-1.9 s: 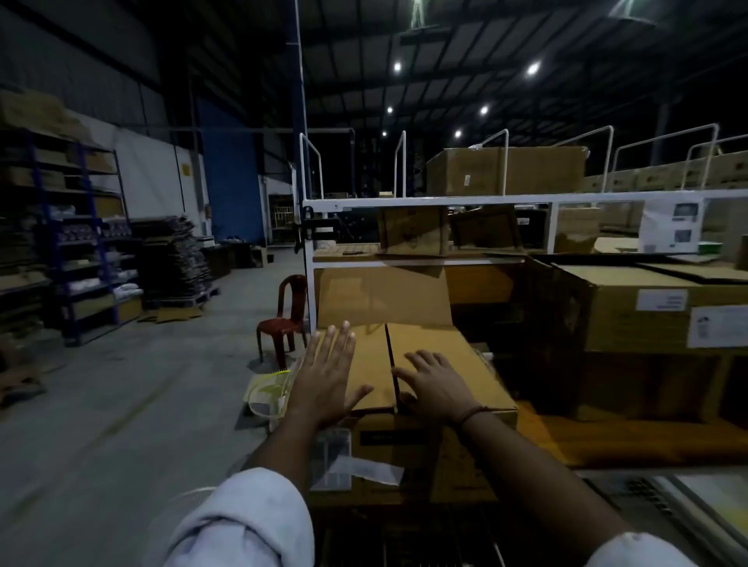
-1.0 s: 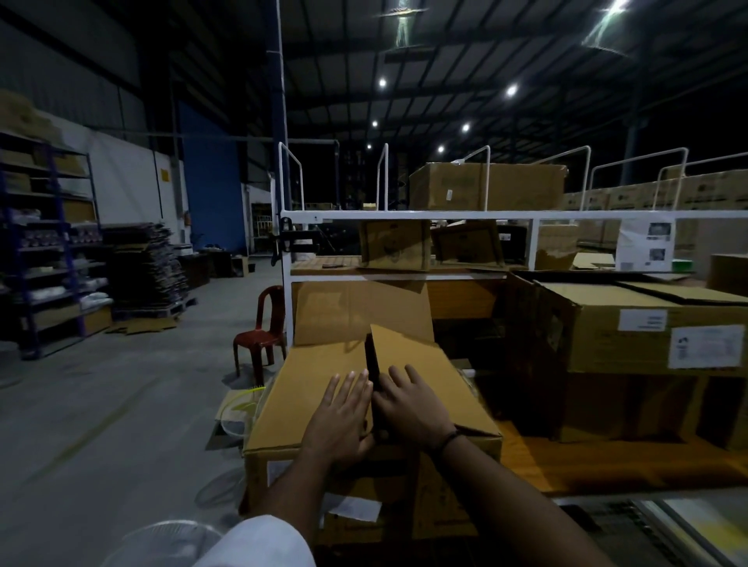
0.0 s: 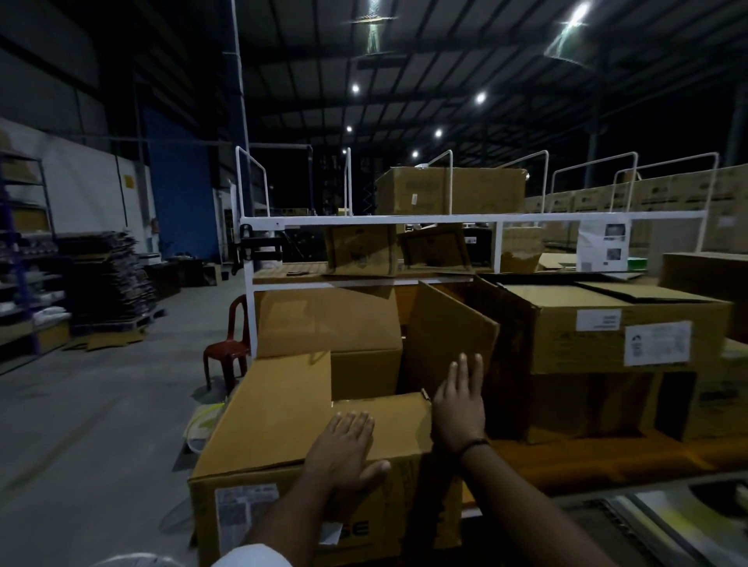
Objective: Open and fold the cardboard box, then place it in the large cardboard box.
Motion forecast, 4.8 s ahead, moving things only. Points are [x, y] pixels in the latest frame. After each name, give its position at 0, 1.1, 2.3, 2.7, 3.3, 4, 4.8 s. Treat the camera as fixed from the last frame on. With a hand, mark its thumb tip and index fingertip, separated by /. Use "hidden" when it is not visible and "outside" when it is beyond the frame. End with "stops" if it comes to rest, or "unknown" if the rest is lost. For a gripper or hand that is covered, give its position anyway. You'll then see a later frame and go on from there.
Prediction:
large brown cardboard box: [333, 435] [355, 443] [327, 438] [323, 440] [313, 441] [303, 454] [310, 478]
left hand: [390, 462]/[373, 413] [369, 457]/[349, 421] [258, 438]/[232, 422] [254, 430]/[241, 421] [248, 422]/[223, 398] [261, 352]/[244, 319] [285, 504]/[260, 480]
right hand: [438, 410]/[450, 385] [357, 426]/[364, 423] [283, 433]/[304, 435] [291, 420]/[322, 402] [302, 384]/[330, 376] [300, 332]/[318, 333] [316, 463]/[343, 464]

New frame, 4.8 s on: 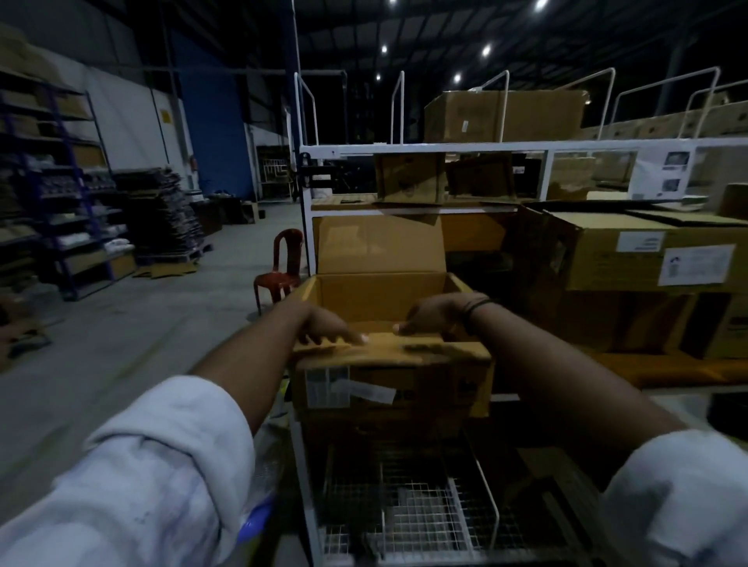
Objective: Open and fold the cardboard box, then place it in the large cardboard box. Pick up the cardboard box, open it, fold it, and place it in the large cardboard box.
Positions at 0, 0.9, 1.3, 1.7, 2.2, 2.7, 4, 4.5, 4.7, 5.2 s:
large brown cardboard box: [388, 339] [389, 349] [390, 350] [390, 348] [387, 349] [384, 349] [386, 320] stops
shallow cardboard box with two white labels: [637, 249] [637, 249] [637, 249] [637, 249] [637, 249] [637, 249] [637, 249] [638, 248] [633, 252] [624, 259]
left hand: [377, 347]/[347, 344] [348, 377]/[343, 353] [349, 380]/[340, 357] [350, 378]/[340, 353] [350, 379]/[341, 358] [349, 380]/[342, 359] [526, 272]/[513, 272] [603, 245]/[593, 219] [593, 244]/[582, 226] [543, 240]/[537, 223]
right hand: [394, 328]/[410, 334] [415, 362]/[413, 343] [408, 374]/[416, 352] [409, 374]/[417, 356] [411, 373]/[417, 352] [415, 366]/[412, 348] [518, 279]/[520, 273] [617, 244]/[637, 225] [620, 251]/[636, 229] [661, 240]/[725, 210]

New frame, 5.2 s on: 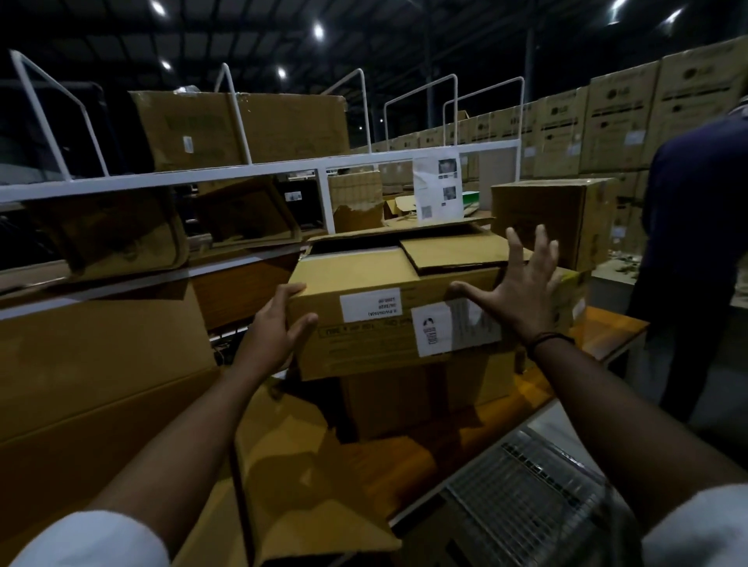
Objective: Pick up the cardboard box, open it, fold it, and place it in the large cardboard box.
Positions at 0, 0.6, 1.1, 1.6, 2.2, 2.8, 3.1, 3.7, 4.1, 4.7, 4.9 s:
shallow cardboard box with two white labels: [427, 302] [422, 301] [415, 307] [260, 371] outside outside outside outside outside outside outside
left hand: [314, 313]/[301, 286] [338, 332]/[299, 284] [326, 344]/[284, 293] [123, 433]/[75, 346] outside outside outside outside outside outside/[9, 537] outside/[9, 533]
right hand: [455, 284]/[508, 232] [467, 320]/[514, 260] [458, 325]/[512, 271] [336, 406]/[414, 313] outside/[116, 438] outside/[143, 495] outside/[156, 524] outside outside outside/[42, 531] outside

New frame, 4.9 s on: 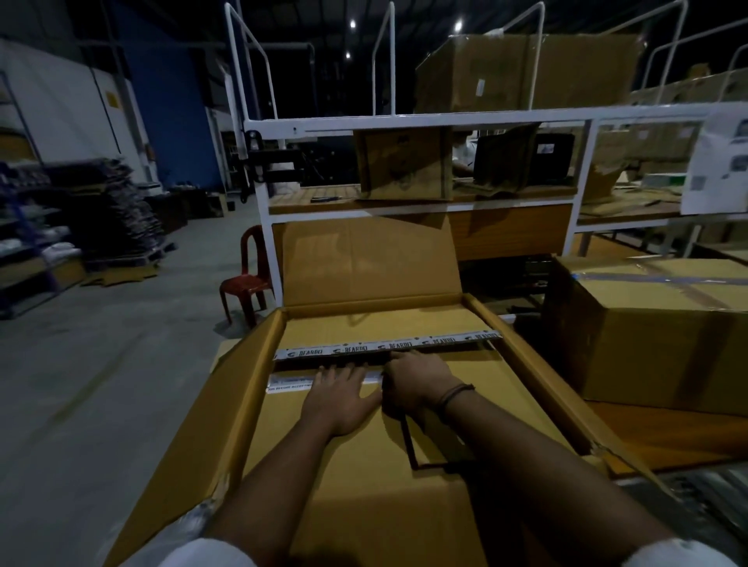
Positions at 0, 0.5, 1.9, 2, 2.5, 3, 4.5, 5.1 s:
shallow cardboard box with two white labels: [397, 397] [391, 399] [395, 392] [396, 391] [399, 423] [398, 470] [389, 450] [385, 440]
left hand: [384, 387]/[363, 359] [377, 390]/[364, 361] [386, 346]/[358, 334] [382, 325]/[357, 326] [387, 365]/[377, 394] outside/[398, 447] [416, 551]/[384, 438] [420, 543]/[382, 425]
right hand: [387, 396]/[394, 389] [385, 369]/[388, 367] [419, 341]/[431, 331] [411, 313]/[426, 327] [423, 352]/[434, 370] outside/[396, 459] [391, 438]/[415, 388] [391, 433]/[425, 366]

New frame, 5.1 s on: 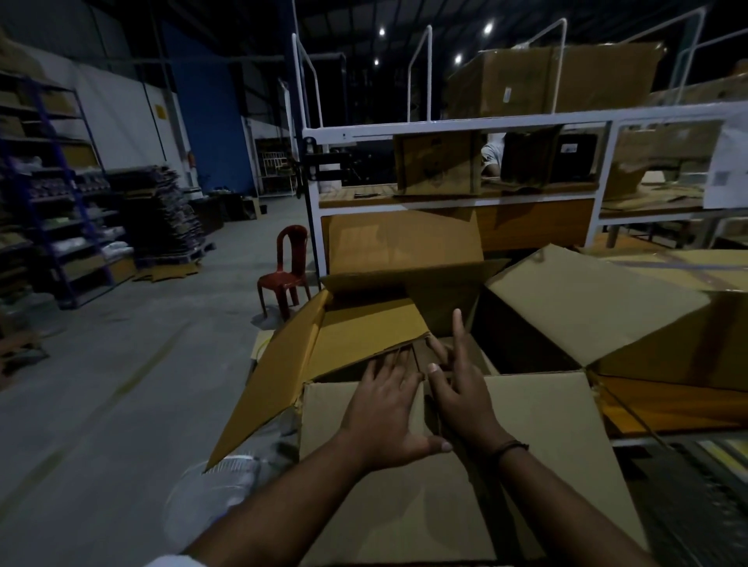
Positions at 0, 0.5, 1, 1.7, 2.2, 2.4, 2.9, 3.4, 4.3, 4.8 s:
shallow cardboard box with two white labels: [427, 368] [428, 376] [436, 380] [439, 376] [440, 376] [435, 375] [435, 379] [431, 383] [420, 353] [413, 346]
left hand: [454, 437]/[423, 361] [414, 398]/[384, 336] [373, 380]/[322, 351] [355, 374]/[307, 376] [372, 374]/[341, 361] [379, 373]/[345, 360] [401, 373]/[375, 368] [400, 358]/[382, 357] [399, 276]/[385, 250] [395, 281]/[387, 257]
right hand: [431, 364]/[458, 311] [408, 359]/[419, 315] [393, 372]/[399, 375] [400, 380]/[409, 399] [406, 379]/[415, 398] [405, 377]/[416, 403] [413, 356]/[426, 375] [433, 328]/[441, 339] [429, 264]/[437, 241] [421, 275]/[426, 255]

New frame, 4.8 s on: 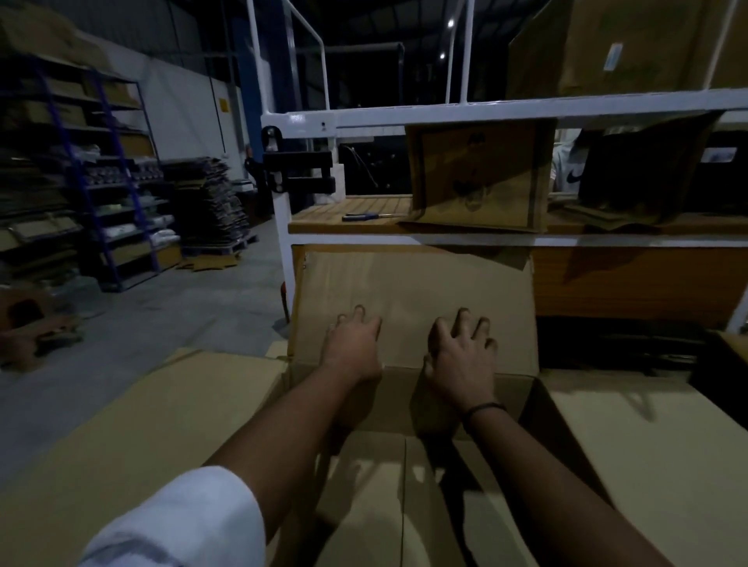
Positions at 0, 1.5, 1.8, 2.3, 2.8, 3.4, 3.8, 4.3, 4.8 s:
left hand: [380, 367]/[375, 321] [387, 387]/[376, 351] [398, 405]/[392, 345] [507, 515]/[495, 422] outside outside outside outside outside
right hand: [427, 359]/[440, 324] [504, 387]/[495, 340] [550, 396]/[536, 338] outside/[736, 383] outside outside outside outside outside

